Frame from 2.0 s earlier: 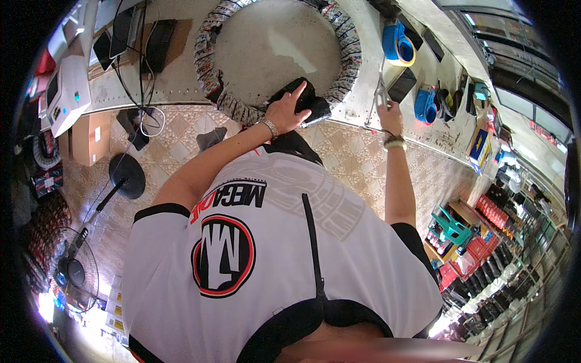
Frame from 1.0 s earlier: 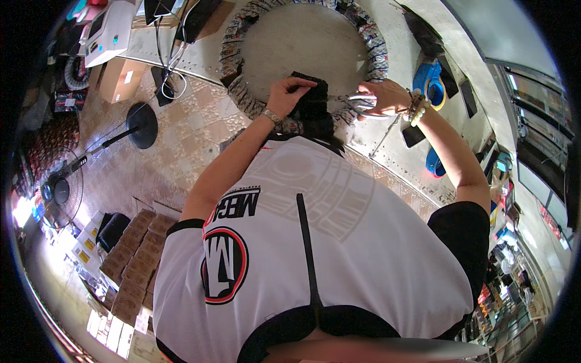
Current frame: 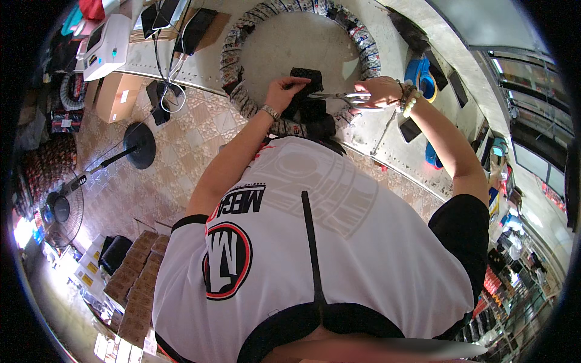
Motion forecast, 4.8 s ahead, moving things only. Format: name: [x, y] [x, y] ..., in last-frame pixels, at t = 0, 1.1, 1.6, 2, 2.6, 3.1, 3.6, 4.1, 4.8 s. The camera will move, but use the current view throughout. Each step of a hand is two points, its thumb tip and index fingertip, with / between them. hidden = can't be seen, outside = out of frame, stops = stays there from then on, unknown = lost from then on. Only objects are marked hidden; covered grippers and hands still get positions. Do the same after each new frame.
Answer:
tire wrapped in printed plastic: [300, 67] [300, 67] [308, 67] [308, 73] [304, 79] [294, 72] [298, 76] [307, 72] [324, 143]
metal scissors: [346, 97] [385, 120] [384, 127] stops
blue tape dispenser with clear tape roll: [420, 80] [420, 80] [420, 80] [420, 80] [426, 86] [329, 130] [330, 163] [329, 173] [348, 87]
black bubble wrap strip: [307, 94] [316, 120] [318, 130] [324, 125] [323, 122] [316, 120] [320, 121] [317, 121] [314, 168]
left hand: [303, 86]/[307, 81] [316, 107]/[312, 101] [314, 138]/[320, 121] [310, 139]/[324, 124] [313, 134]/[324, 124] [318, 135]/[318, 130] [315, 131]/[322, 109] [302, 136]/[311, 109] [277, 184]/[323, 117]
right hand: [353, 113]/[364, 95] [376, 129]/[392, 124] [324, 137]/[328, 124] [422, 143]/[445, 148] [432, 71]/[441, 65] [322, 111]/[331, 98] [325, 168]/[341, 146] [327, 188]/[337, 179] [331, 92]/[345, 71]

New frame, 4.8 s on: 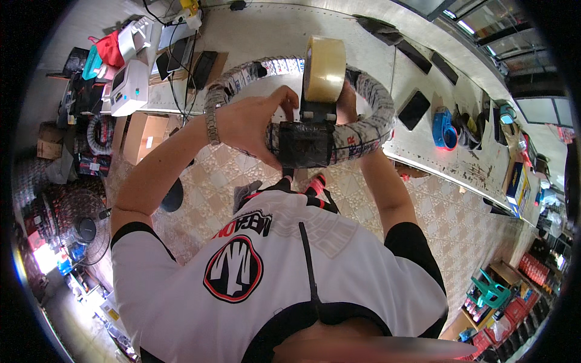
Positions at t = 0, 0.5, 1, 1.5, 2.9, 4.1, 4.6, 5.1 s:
tire wrapped in printed plastic: [300, 109] [308, 110] [312, 109] [313, 106] [310, 102] [312, 112] [312, 76] [339, 51]
blue tape dispenser with clear tape roll: [323, 77] [320, 78] [328, 83] [354, 95] [323, 47] [331, 76] [358, 152] [360, 158]
black bubble wrap strip: [304, 144] [322, 145] [332, 144] [326, 142] [332, 125] [341, 158] [330, 80] [380, 34]
left hand: [273, 165]/[301, 98] [296, 164]/[319, 81] [309, 165]/[337, 92] [313, 152]/[318, 104] [304, 139]/[313, 65] [316, 161]/[333, 108] [313, 99]/[304, 67] [326, 61]/[311, 25]
right hand: [315, 89]/[322, 70] [331, 75]/[343, 57] [402, 74]/[393, 60] [384, 86]/[385, 64] [317, 60]/[321, 36] [321, 32]/[315, 47] [443, 254]/[421, 98] [361, 171]/[367, 157]

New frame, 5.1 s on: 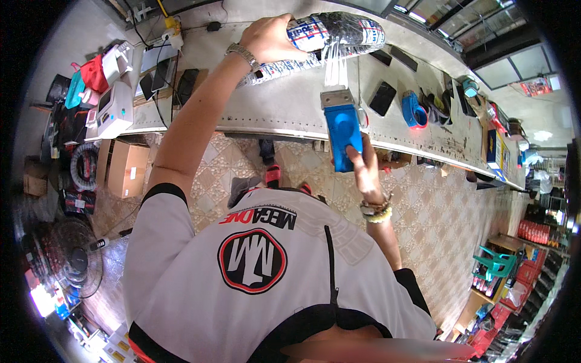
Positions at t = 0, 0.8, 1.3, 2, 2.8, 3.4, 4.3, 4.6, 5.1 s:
tire wrapped in printed plastic: [310, 51] [280, 46] [296, 96] [284, 81] [269, 75] [268, 82] [268, 82] [268, 82] [267, 77]
blue tape dispenser with clear tape roll: [343, 132] [291, 58] [333, 160] [350, 182] [400, 126] stops
black bubble wrap strip: [343, 28] [293, 10] [308, 128] hidden hidden hidden hidden hidden hidden
long black bubble wrap strip: hidden hidden hidden hidden hidden [267, 151] [267, 172] [285, 141] [267, 113]
left hand: [302, 55]/[287, 29] [269, 55]/[247, 24] [275, 138]/[290, 103] [279, 129]/[273, 122] [301, 118]/[303, 99] [235, 192]/[230, 188] [289, 193]/[284, 177] [289, 148]/[280, 137] [267, 125]/[264, 101]
right hand: [347, 143]/[349, 135] [286, 65]/[302, 56] [325, 146]/[331, 139] [352, 182]/[357, 191] [362, 150]/[371, 149] [274, 170]/[273, 167] [292, 190]/[290, 186] [291, 139]/[303, 125] [272, 108]/[276, 108]

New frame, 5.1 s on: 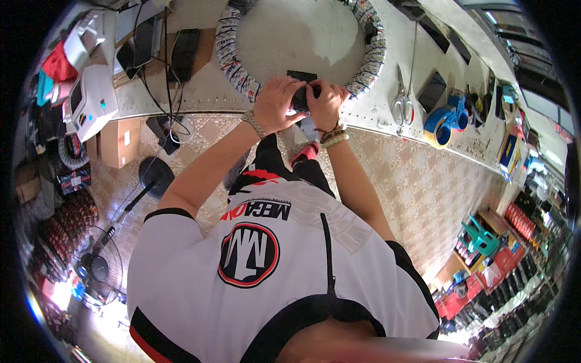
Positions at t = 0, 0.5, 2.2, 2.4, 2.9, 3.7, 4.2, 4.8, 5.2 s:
tire wrapped in printed plastic: [300, 41] [299, 46] [302, 24] [302, 25] [305, 31] [309, 16] [308, 18] [299, 28] [302, 20]
long black bubble wrap strip: [303, 95] [308, 107] [314, 83] [315, 81] [324, 80] [347, 77] [349, 78] [334, 79] [336, 69]
left hand: [303, 114]/[302, 84] [294, 119]/[299, 96] [299, 75]/[308, 55] [312, 79]/[312, 60] [321, 94]/[316, 72] [359, 58]/[339, 49] [319, 87]/[329, 57] [301, 92]/[314, 54] [311, 86]/[337, 40]
right hand: [309, 87]/[312, 87] [317, 129]/[316, 129] [353, 21]/[354, 43] [318, 38]/[330, 49] [322, 54]/[325, 51] [343, 57]/[360, 41] [348, 67]/[352, 53] [313, 49]/[309, 54] [323, 20]/[314, 21]

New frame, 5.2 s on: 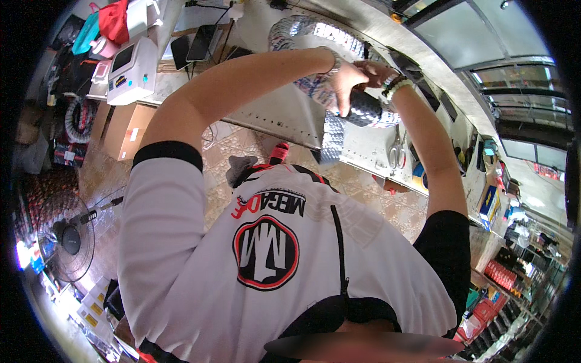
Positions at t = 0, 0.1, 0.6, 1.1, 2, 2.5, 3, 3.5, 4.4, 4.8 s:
tire wrapped in printed plastic: [334, 69] [334, 71] [327, 81] [330, 90] [325, 92] [328, 90] [328, 88] [341, 74] [344, 71] [358, 67]
metal scissors: [398, 151] [398, 151] [398, 151] [398, 151] [398, 151] [398, 151] [399, 146] [404, 156] [376, 151] [384, 148]
long black bubble wrap strip: [354, 111] [351, 100] [382, 99] [345, 215] [322, 154] [318, 148] [323, 147] [331, 128] [337, 116] [350, 101]
left hand: [338, 116]/[360, 88] [333, 119]/[354, 91] [318, 142]/[326, 122] [304, 144]/[318, 127] [305, 149]/[319, 126] [315, 150]/[321, 127] [316, 145]/[324, 124] [325, 123]/[332, 103] [330, 121]/[337, 98] [343, 108]/[351, 82]
right hand: [351, 72]/[343, 72] [358, 53]/[351, 55] [418, 153]/[409, 118] [360, 256]/[356, 244] [324, 165]/[327, 164] [318, 155]/[323, 152] [385, 150]/[394, 151] [392, 166]/[401, 160] [362, 168]/[373, 153] [373, 155]/[381, 151]

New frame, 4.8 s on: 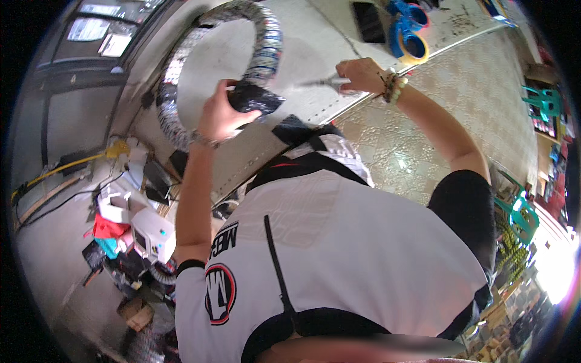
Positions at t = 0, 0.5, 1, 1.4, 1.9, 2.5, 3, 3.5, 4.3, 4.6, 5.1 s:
tire wrapped in printed plastic: [220, 74] [208, 70] [190, 64] [180, 76] [193, 117] [196, 86] [211, 95] [191, 88] [173, 61] [160, 66] [172, 76]
metal scissors: [334, 83] [353, 67] stops
blue tape dispenser with clear tape roll: [409, 43] [407, 31] [229, 74] [244, 94] [194, 36] [128, 38] [153, 34] [162, 12] [166, 96] [212, 101] [211, 60]
long black bubble wrap strip: [255, 99] [233, 89] [194, 45] [185, 57] [204, 102] [149, 127] [151, 127] [153, 94] [143, 26] [141, 31] [161, 47]
left hand: [257, 113]/[236, 86] [232, 106]/[215, 64] [206, 74]/[193, 24] [186, 53]/[180, 36] [201, 123]/[165, 69] [147, 145]/[132, 48] [143, 149]/[154, 41] [141, 98]/[141, 32] [153, 54]/[124, 25] [151, 61]/[121, 25] [160, 77]/[137, 41]
right hand: [340, 91]/[343, 77] [400, 42]/[416, 36] [277, 67]/[281, 17] [266, 121]/[274, 75] [212, 39]/[202, 44] [147, 30]/[149, 15] outside outside [221, 106]/[212, 39] [265, 120]/[246, 75] [209, 68]/[201, 28]

